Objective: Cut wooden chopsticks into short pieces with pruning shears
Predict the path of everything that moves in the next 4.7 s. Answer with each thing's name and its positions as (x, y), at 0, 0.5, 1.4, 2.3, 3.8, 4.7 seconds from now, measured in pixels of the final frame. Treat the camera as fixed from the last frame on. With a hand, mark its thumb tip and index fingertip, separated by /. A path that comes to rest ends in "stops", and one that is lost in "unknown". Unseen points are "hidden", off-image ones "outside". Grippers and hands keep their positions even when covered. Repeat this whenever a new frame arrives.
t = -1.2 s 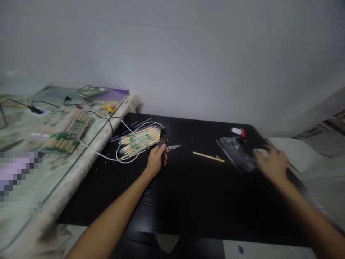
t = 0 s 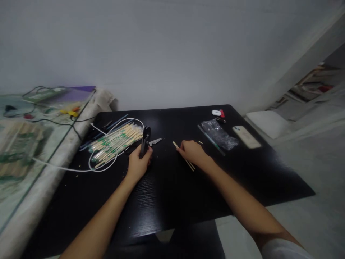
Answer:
black pruning shears: (145, 142) (148, 141) (149, 142) (133, 140) (129, 139) (119, 137)
wooden chopstick: hidden hidden hidden (128, 138) (143, 139) (152, 145)
wooden chopstick: hidden hidden hidden (143, 134) (154, 137) (156, 143)
clear chopstick wrapper with green print: hidden hidden hidden (133, 137) (148, 149) (192, 142)
left hand: (152, 148)/(150, 151) (153, 149)/(152, 152) (154, 150)/(153, 153) (143, 145)/(140, 148) (142, 141)/(142, 144) (135, 139)/(134, 149)
right hand: (178, 149)/(181, 151) (198, 142)/(194, 142) (149, 136)/(147, 133) (145, 132)/(147, 131) (149, 136)/(151, 134) (195, 138)/(199, 143)

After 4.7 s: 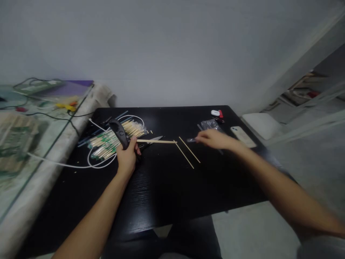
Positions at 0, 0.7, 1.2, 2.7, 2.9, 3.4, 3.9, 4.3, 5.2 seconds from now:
black pruning shears: (120, 134) (135, 136) (136, 135) (149, 139) (150, 140) (152, 142) stops
wooden chopstick: (156, 142) (162, 157) (160, 165) stops
wooden chopstick: (156, 140) (164, 153) (170, 142) (159, 135) (159, 135) (162, 134) stops
clear chopstick wrapper with green print: (192, 140) (209, 134) (209, 134) hidden hidden hidden hidden hidden hidden
left hand: (136, 136)/(135, 146) (147, 139)/(143, 152) (148, 140)/(142, 152) (150, 145)/(149, 142) (151, 146)/(150, 145) (153, 147)/(151, 145) (153, 147)/(151, 147) (153, 148)/(151, 148) (152, 150)/(152, 148)
right hand: (195, 136)/(199, 141) (181, 141)/(180, 139) (171, 148)/(173, 150) (160, 135)/(155, 135) (159, 137)/(157, 137) (156, 136)/(158, 137) stops

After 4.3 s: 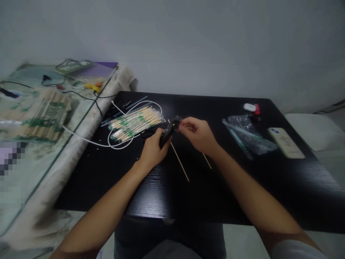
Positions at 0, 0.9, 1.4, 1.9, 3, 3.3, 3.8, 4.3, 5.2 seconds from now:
black pruning shears: (170, 132) (170, 132) (170, 131) (170, 130) (169, 131) (169, 129) (170, 130) (172, 133) (156, 128)
wooden chopstick: (184, 124) (184, 125) (184, 125) (183, 125) hidden hidden (195, 124) (196, 125) (185, 164)
left hand: (169, 138)/(168, 138) (168, 140)/(168, 137) (166, 142)/(167, 139) (165, 140)/(166, 138) (166, 139)/(167, 137) (166, 139)/(166, 139) (166, 139)/(166, 139) (169, 142)/(168, 141) (162, 135)/(168, 131)
right hand: (176, 127)/(178, 127) (175, 128)/(178, 127) (176, 127)/(178, 127) (175, 128)/(177, 127) (178, 128)/(178, 134) (177, 127)/(177, 132) (188, 126)/(187, 126) (186, 123)/(183, 127) (171, 141)/(165, 135)

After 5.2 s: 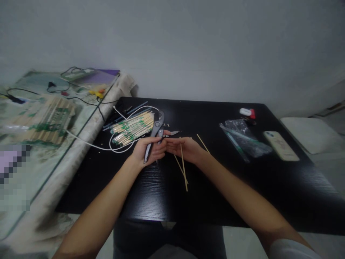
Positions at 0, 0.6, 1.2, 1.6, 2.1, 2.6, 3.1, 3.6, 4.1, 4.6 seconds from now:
black pruning shears: (156, 132) (148, 131) (149, 131) (153, 131) (159, 131) (161, 131) (164, 131) (169, 133) (162, 130) (163, 132)
wooden chopstick: (203, 161) (203, 161) (203, 161) (203, 161) (191, 156) (194, 155) (195, 156) (185, 159) (189, 154) (192, 135)
wooden chopstick: (184, 167) (187, 144) (205, 151) (206, 155) (194, 145) (196, 152) (195, 153) (186, 154) (190, 150) (197, 130)
left hand: (162, 139)/(168, 135) (156, 134)/(157, 130) (158, 135)/(159, 132) (163, 138)/(163, 134) (169, 143)/(167, 138) (170, 144)/(168, 138) (171, 145)/(170, 139) (173, 142)/(170, 144) (175, 142)/(170, 145) (178, 144)/(175, 147)
right hand: (171, 144)/(165, 139) (171, 128)/(171, 123) (192, 121)/(190, 127) (199, 142)/(197, 133) (191, 160)/(190, 155) (197, 156)/(196, 153) (198, 156)/(197, 159) (190, 157)/(188, 158) (196, 154)/(198, 154) (207, 123)/(206, 124)

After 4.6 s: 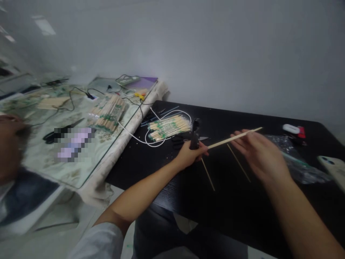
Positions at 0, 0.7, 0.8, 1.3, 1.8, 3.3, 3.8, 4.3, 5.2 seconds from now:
black pruning shears: (195, 135) (196, 133) (198, 132) (225, 127) (218, 122) (212, 136) (212, 136) (209, 136) (202, 145)
wooden chopstick: (233, 139) (224, 149) (224, 148) (224, 149) (222, 145) (217, 146) stops
wooden chopstick: (233, 137) (225, 148) (225, 148) (225, 148) (223, 145) (219, 147) stops
left hand: (210, 147)/(205, 150) (206, 145)/(201, 144) (208, 144)/(203, 142) (230, 145)/(227, 139) (230, 140)/(221, 137) (195, 134)/(205, 129) (194, 132)/(200, 133) (191, 134)/(198, 132) (205, 149)/(196, 153)
right hand: (245, 132)/(242, 133) (220, 143)/(214, 140) (218, 146)/(211, 142) (214, 150)/(209, 150) (212, 149)/(207, 152) (215, 143)/(208, 146) (215, 144)/(209, 146) (213, 144)/(208, 146) (216, 147)/(211, 149)

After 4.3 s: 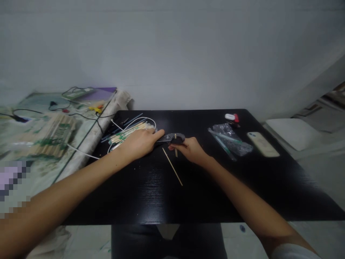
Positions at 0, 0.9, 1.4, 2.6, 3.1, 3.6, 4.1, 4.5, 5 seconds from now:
black pruning shears: (169, 138) (165, 147) (166, 148) (168, 155) (169, 156) (154, 142) (149, 140) (151, 141) (152, 140)
wooden chopstick: (176, 146) (178, 148) (177, 147) (185, 167) (191, 175) (189, 160) (181, 156) stops
wooden chopstick: (177, 146) (177, 148) (176, 147) (183, 167) (188, 174) (190, 158) (183, 152) (197, 155) (189, 150)
left hand: (151, 140)/(159, 136) (167, 151)/(162, 157) (168, 152)/(162, 158) (169, 158)/(168, 163) (171, 159)/(164, 169) (156, 141)/(155, 157) (148, 137)/(153, 152) (150, 138)/(154, 153) (152, 139)/(156, 154)
right hand: (172, 145)/(169, 148) (175, 147)/(173, 149) (175, 147)/(174, 153) (176, 158)/(173, 145) (177, 162)/(172, 149) (175, 146)/(172, 136) (167, 144)/(166, 137) (185, 145)/(184, 143) (175, 164)/(176, 159)

